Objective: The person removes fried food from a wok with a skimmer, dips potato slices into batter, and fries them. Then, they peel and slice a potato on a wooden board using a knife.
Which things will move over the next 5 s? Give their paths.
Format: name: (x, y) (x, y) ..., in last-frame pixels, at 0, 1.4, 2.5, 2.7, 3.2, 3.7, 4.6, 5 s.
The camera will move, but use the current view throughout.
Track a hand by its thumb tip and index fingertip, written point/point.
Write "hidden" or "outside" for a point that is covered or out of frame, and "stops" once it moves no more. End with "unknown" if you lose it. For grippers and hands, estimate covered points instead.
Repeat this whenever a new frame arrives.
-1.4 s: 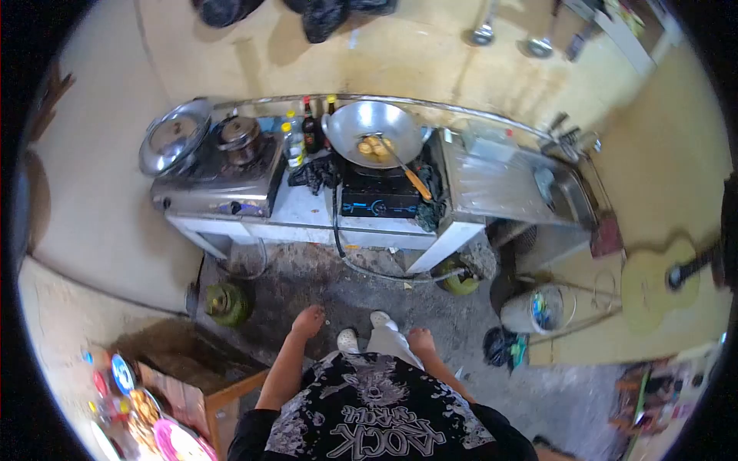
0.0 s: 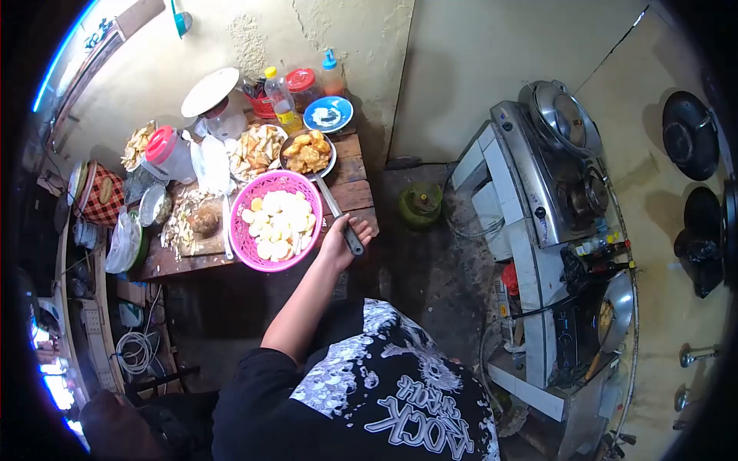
metal skimmer with black handle: (315, 169) (565, 266) (641, 300) stops
metal spatula with wooden handle: (600, 352) (600, 352) (617, 341) stops
left hand: (345, 215)/(356, 218) (527, 310)/(518, 314) (620, 318)/(613, 315) (620, 319)/(614, 318) (621, 323)/(615, 324) stops
right hand: (445, 348)/(443, 350) (449, 410)/(448, 408) (601, 363)/(604, 364) (607, 367)/(607, 369) (607, 368)/(606, 366) (615, 367)/(615, 363) stops

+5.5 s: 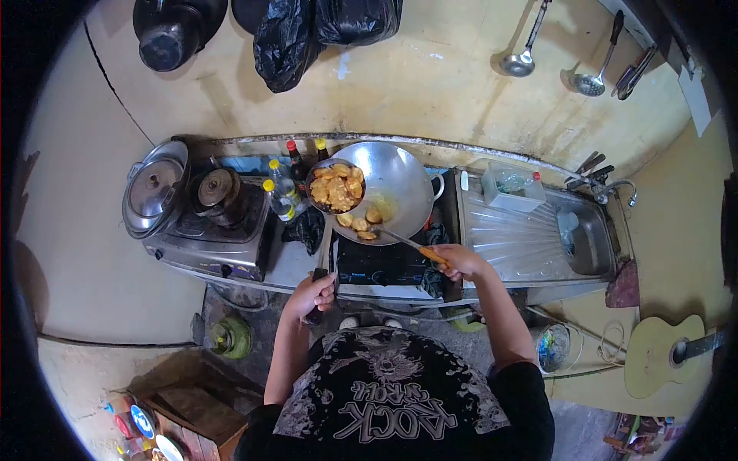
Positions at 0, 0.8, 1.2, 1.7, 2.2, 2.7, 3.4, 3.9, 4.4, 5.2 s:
metal skimmer with black handle: (333, 204) (345, 215) (363, 222) (362, 220) (365, 224) (364, 223) (373, 214) (375, 216) (363, 212) (347, 195)
metal spatula with wooden handle: (404, 240) (435, 218) (420, 217) (407, 224) (405, 230) (421, 212) (416, 212) (424, 218) (443, 215) (402, 231)
left hand: (333, 273)/(324, 287) (346, 272)/(336, 283) (361, 271)/(349, 283) (363, 264)/(352, 275) (364, 267)/(354, 274) (361, 268)/(353, 279) (370, 270)/(359, 281) (371, 273)/(359, 282) (360, 268)/(348, 279) (344, 250)/(334, 261)
right hand: (435, 249)/(426, 251) (468, 233)/(458, 234) (459, 234)/(448, 230) (443, 253)/(439, 239) (436, 265)/(436, 248) (447, 255)/(447, 242) (434, 266)/(440, 244) (447, 272)/(449, 248) (459, 254)/(461, 240) (439, 240)/(426, 240)

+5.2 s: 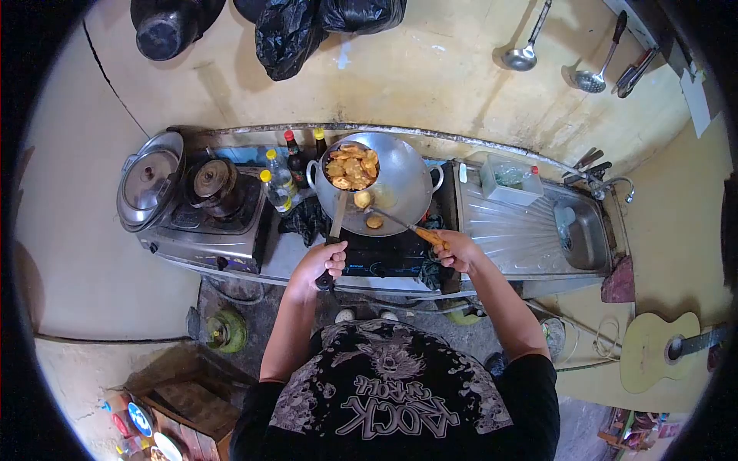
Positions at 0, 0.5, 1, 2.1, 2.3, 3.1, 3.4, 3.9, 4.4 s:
metal spatula with wooden handle: (401, 222) (416, 214) (405, 218) (418, 220) (425, 212) (431, 195) (425, 195) (399, 218) (395, 228)
right hand: (439, 231)/(426, 232) (455, 215)/(444, 215) (446, 217)/(437, 221) (461, 226)/(450, 228) (462, 223)/(455, 226) (457, 211)/(452, 208) (457, 194)/(466, 200) (440, 222)/(431, 223) (434, 240)/(425, 237)

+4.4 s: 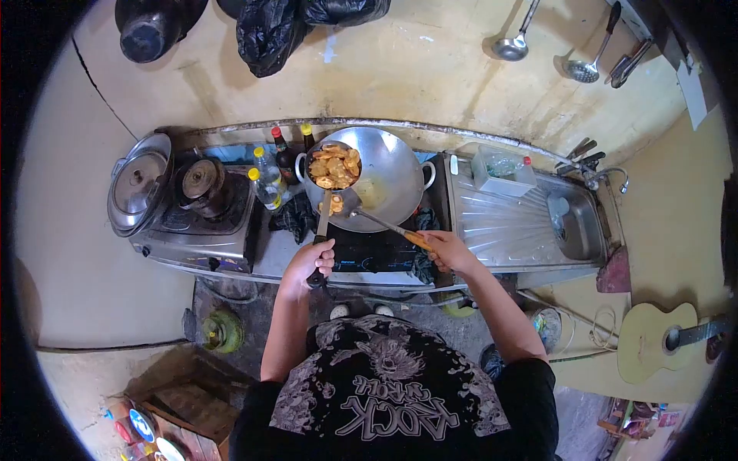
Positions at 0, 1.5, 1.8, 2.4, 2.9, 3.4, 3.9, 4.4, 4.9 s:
metal skimmer with black handle: (331, 184) (325, 185) (323, 187) (326, 190) (323, 191) (322, 190) (343, 199) (355, 204) (363, 203)
metal spatula with wooden handle: (385, 224) (388, 221) (404, 217) (408, 215) (409, 206) (402, 215) (430, 172) (406, 158) (405, 157)
left hand: (332, 239)/(322, 249) (325, 243)/(315, 253) (325, 245)/(316, 254) (326, 247)/(318, 255) (326, 249)/(317, 260) (325, 246)/(317, 259) (342, 254)/(331, 267) (355, 256)/(343, 269) (360, 255)/(348, 266)
right hand: (425, 235)/(415, 232) (435, 224)/(424, 227) (451, 221)/(439, 225) (447, 222)/(441, 220) (445, 195)/(441, 205) (452, 211)/(442, 216) (483, 172)/(478, 179) (443, 136)/(448, 146) (428, 130)/(443, 137)

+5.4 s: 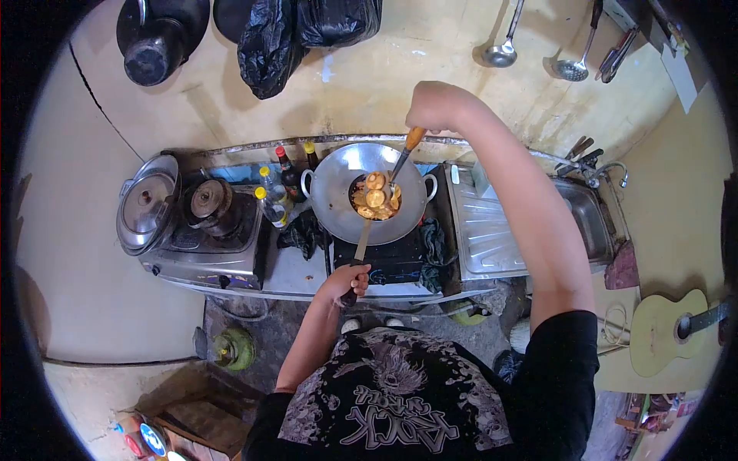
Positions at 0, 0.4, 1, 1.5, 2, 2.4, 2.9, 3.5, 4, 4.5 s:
metal skimmer with black handle: (371, 213) (366, 213) (350, 203) (349, 199) (352, 207) (334, 230) (238, 375) outside stops
metal spatula with wooden handle: (401, 161) (407, 157) (420, 185) (396, 224) (400, 241) stops
left hand: (368, 263)/(357, 275) (364, 266)/(356, 273) (344, 260)/(334, 269) (333, 258)/(324, 267) (329, 266)/(315, 275) (311, 320)/(303, 329) outside outside outside outside
right hand: (418, 123)/(428, 128) (427, 117)/(441, 119) (448, 208)/(445, 199) (421, 273)/(417, 255) (441, 310)/(460, 301) (440, 395)/(447, 393) (439, 433)/(440, 429) outside outside outside

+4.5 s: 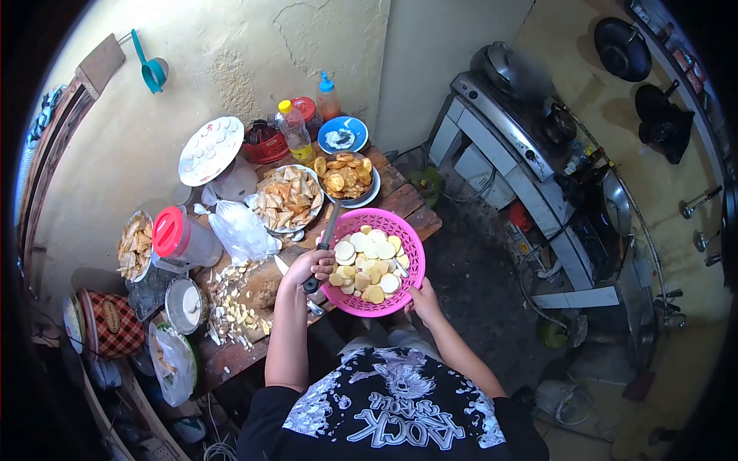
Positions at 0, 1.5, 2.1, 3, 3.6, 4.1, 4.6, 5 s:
metal spatula with wooden handle: (620, 234) (620, 234) (620, 234) (620, 234) (620, 234) (623, 229) (626, 244) (623, 263)
metal batter bowl with fork: (186, 305) (186, 305) (186, 303) (434, 253) (593, 289) (619, 222) (625, 212) (633, 216)
left hand: (330, 251)/(326, 256) (241, 300)/(237, 296) (195, 317)/(192, 311) (400, 288)/(389, 257) (575, 292)/(574, 276) (611, 224)/(605, 213) (619, 214)/(614, 203) (629, 219)/(625, 211)
right hand: (410, 286)/(409, 278) (407, 288)/(398, 291) (417, 293)/(407, 292) (527, 299)/(527, 293) (602, 303)/(603, 303) (624, 248)/(629, 249) (626, 274)/(628, 276) (629, 294)/(631, 291)

